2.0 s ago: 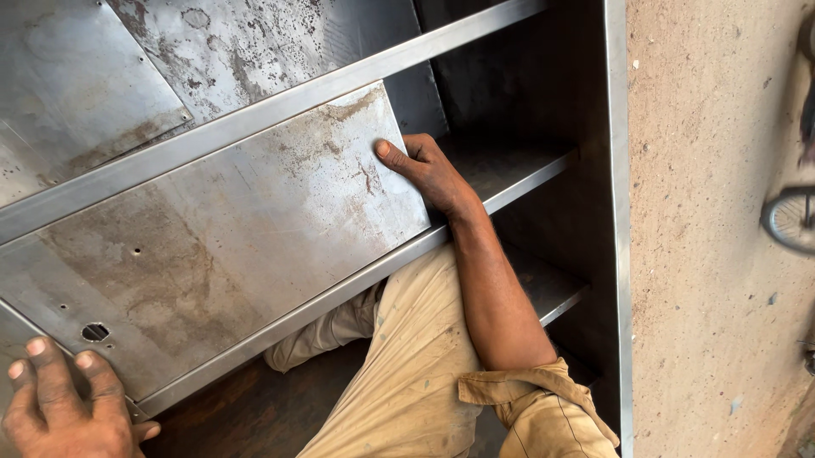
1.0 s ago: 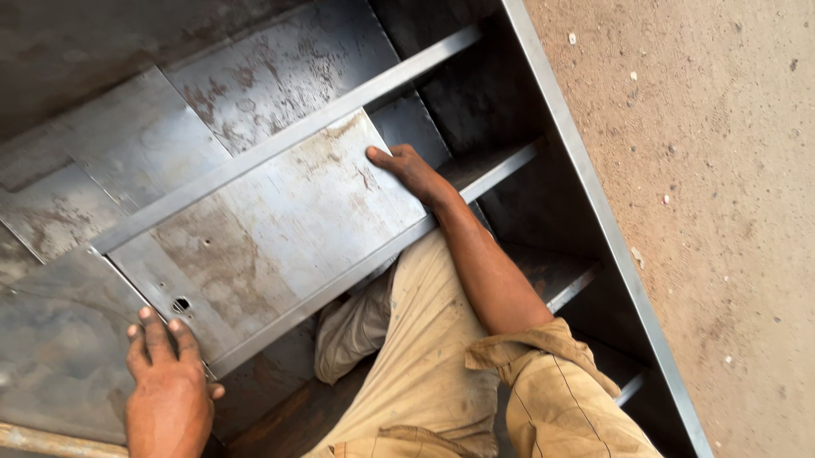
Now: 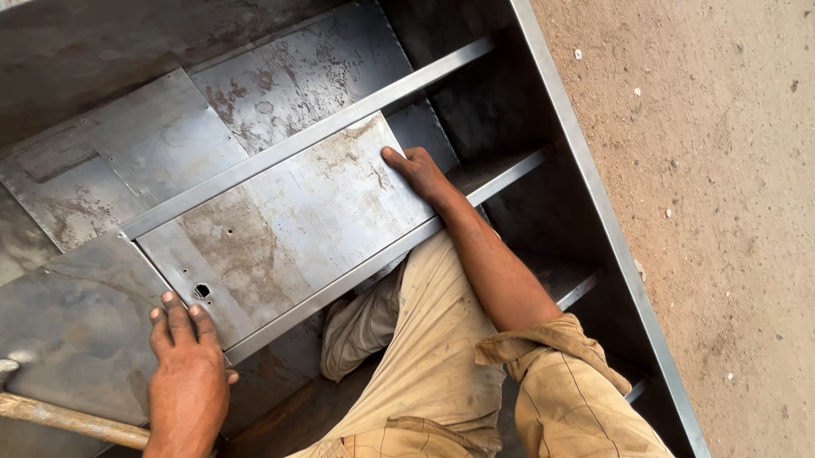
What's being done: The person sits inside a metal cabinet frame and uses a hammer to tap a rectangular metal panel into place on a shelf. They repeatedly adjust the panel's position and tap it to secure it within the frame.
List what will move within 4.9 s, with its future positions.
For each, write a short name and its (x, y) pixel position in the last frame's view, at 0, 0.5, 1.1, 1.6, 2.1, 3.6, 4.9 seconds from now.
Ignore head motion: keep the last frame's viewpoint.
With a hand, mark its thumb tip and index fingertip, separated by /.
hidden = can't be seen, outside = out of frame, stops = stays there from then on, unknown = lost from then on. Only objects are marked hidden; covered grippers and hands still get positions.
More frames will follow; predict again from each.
rectangular metal panel with keyhole: (283, 226) (285, 227) (285, 225) (286, 223) (288, 220) (288, 221) (161, 278)
wooden-handled ball-peen hammer: (76, 422) (76, 422) (76, 422) (76, 422) (76, 422) (76, 422) (136, 376)
left hand: (235, 377)/(195, 305) (234, 377)/(194, 306) (236, 378)/(195, 306) (234, 378)/(193, 308) (237, 379)/(193, 306) (91, 328)/(54, 313) (135, 351)/(123, 352)
right hand: (384, 151)/(385, 177) (383, 152)/(386, 179) (384, 151)/(385, 178) (393, 130)/(390, 169) (391, 128)/(406, 175) (423, 201)/(422, 196) (237, 372)/(257, 360)

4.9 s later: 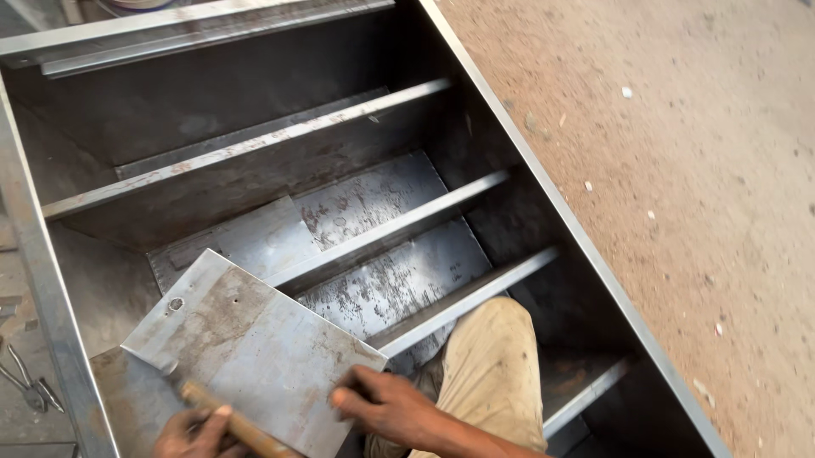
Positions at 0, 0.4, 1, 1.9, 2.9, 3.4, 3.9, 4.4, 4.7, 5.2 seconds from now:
rectangular metal panel with keyhole: (248, 356) (248, 356) (248, 356) (248, 356) (248, 356) (257, 351) (318, 301) (398, 281) (370, 291) (366, 295)
wooden-handled ball-peen hammer: (232, 422) (463, 321) (579, 335) (588, 341) outside outside outside stops
left hand: (229, 405)/(217, 408) (395, 321)/(385, 295) (432, 340)/(454, 302) (431, 340)/(455, 303) outside/(491, 455) (216, 293)/(194, 282) (224, 295)/(209, 300) (335, 347)/(306, 336) (324, 376)/(295, 328) (327, 393)/(295, 329)
right hand: (334, 395)/(342, 400) (454, 354)/(425, 366) (569, 328)/(553, 325) (568, 335)/(544, 337) outside (350, 394)/(357, 408) (438, 299)/(435, 328) (474, 218)/(479, 245) (454, 220)/(459, 246) (449, 223)/(450, 260)

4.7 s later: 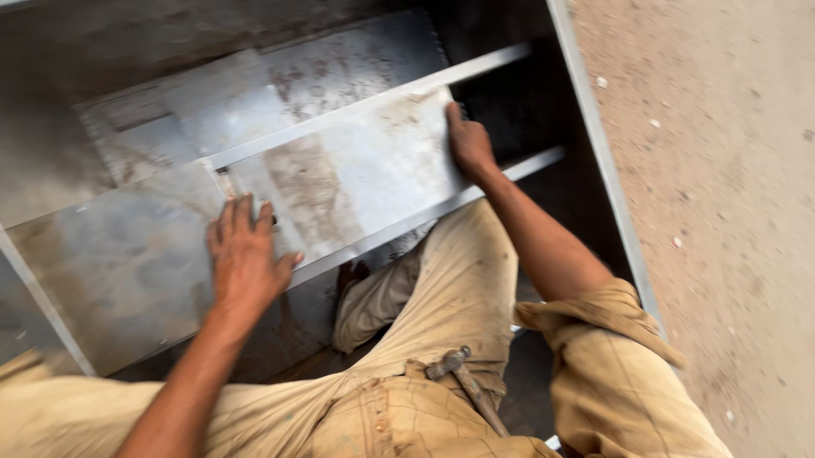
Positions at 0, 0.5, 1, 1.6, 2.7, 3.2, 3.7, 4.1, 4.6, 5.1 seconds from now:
rectangular metal panel with keyhole: (350, 176) (346, 180) (345, 181) (357, 179) (353, 181) (337, 184) stops
left hand: (298, 258)/(266, 207) (301, 275)/(265, 209) (293, 271)/(234, 197) (266, 257)/(178, 173) (274, 248)/(182, 166) (275, 247)/(187, 169) (273, 247)/(187, 173) (271, 249)/(186, 176) stops
right hand: (451, 103)/(451, 136) (446, 106)/(440, 151) (444, 106)/(452, 136) (438, 104)/(439, 147) (415, 151)/(434, 153) (411, 137)/(433, 145) (404, 90)/(413, 105) (403, 96)/(411, 106) (403, 109)/(412, 119) (412, 130)/(424, 124)

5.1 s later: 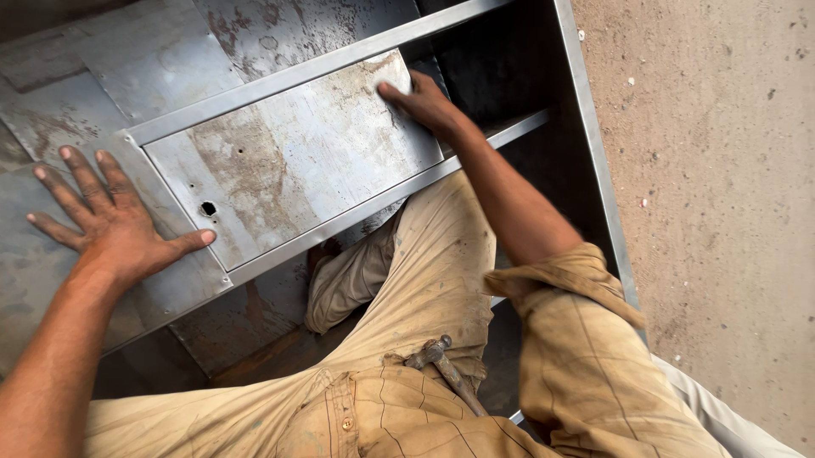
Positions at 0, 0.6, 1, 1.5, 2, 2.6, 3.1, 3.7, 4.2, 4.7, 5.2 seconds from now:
rectangular metal panel with keyhole: (293, 158) (286, 169) (284, 180) (287, 174) (310, 156) (309, 151) (297, 160) (296, 161) (306, 154) (309, 155) (297, 157)
left hand: (216, 236)/(99, 151) (206, 256)/(95, 186) (202, 280)/(156, 246) (206, 270)/(121, 232) (219, 238)/(96, 143) (208, 211)/(85, 124) (214, 214)/(68, 109) (214, 212)/(72, 111) stops
right hand: (379, 90)/(392, 82) (423, 159)/(420, 133) (422, 158)/(422, 136) (422, 158)/(423, 138) (394, 88)/(410, 119) (381, 102)/(414, 125) (382, 96)/(404, 104) (367, 16)/(376, 47) (366, 20)/(373, 49) (367, 46)/(389, 60) (422, 167)/(423, 115)

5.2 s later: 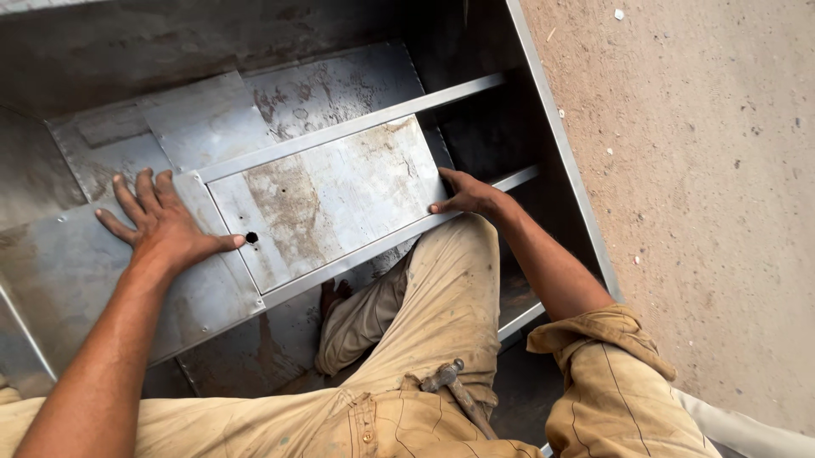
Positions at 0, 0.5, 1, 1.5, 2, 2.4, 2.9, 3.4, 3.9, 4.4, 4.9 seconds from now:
right hand: (432, 214)/(432, 172) (432, 215)/(434, 176) (431, 217)/(434, 175) (411, 105)/(402, 126) (399, 102)/(398, 119) (400, 102)/(400, 120) (401, 102)/(402, 118) (419, 158)/(429, 150) (443, 213)/(440, 191) (434, 214)/(437, 189) (471, 240)/(489, 228)

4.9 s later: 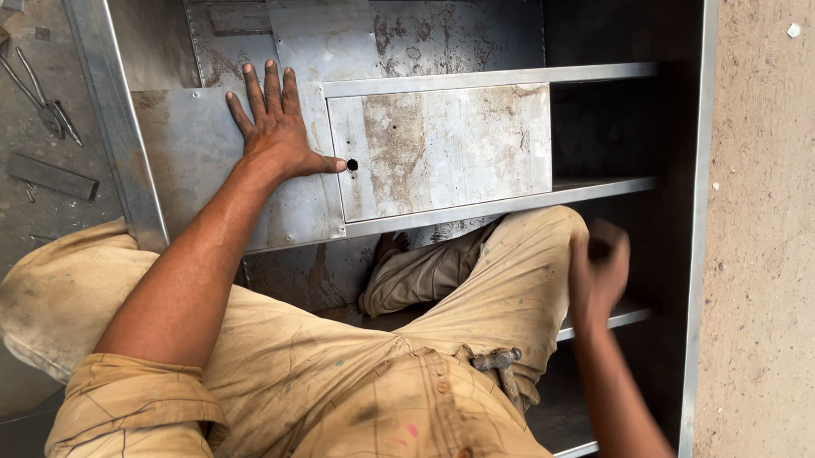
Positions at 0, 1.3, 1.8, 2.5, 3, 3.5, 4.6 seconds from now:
wooden-handled ball-peen hammer: (508, 382) (610, 323) (611, 314) (592, 290) (545, 250) (14, 86) hidden
left hand: (347, 173)/(285, 68) (273, 215)/(269, 181) unknown
right hand: (569, 237)/(592, 230) (566, 312)/(567, 288) (563, 308)/(564, 295) (558, 298)/(568, 288) (539, 271)/(555, 274) (84, 148)/(102, 131) outside

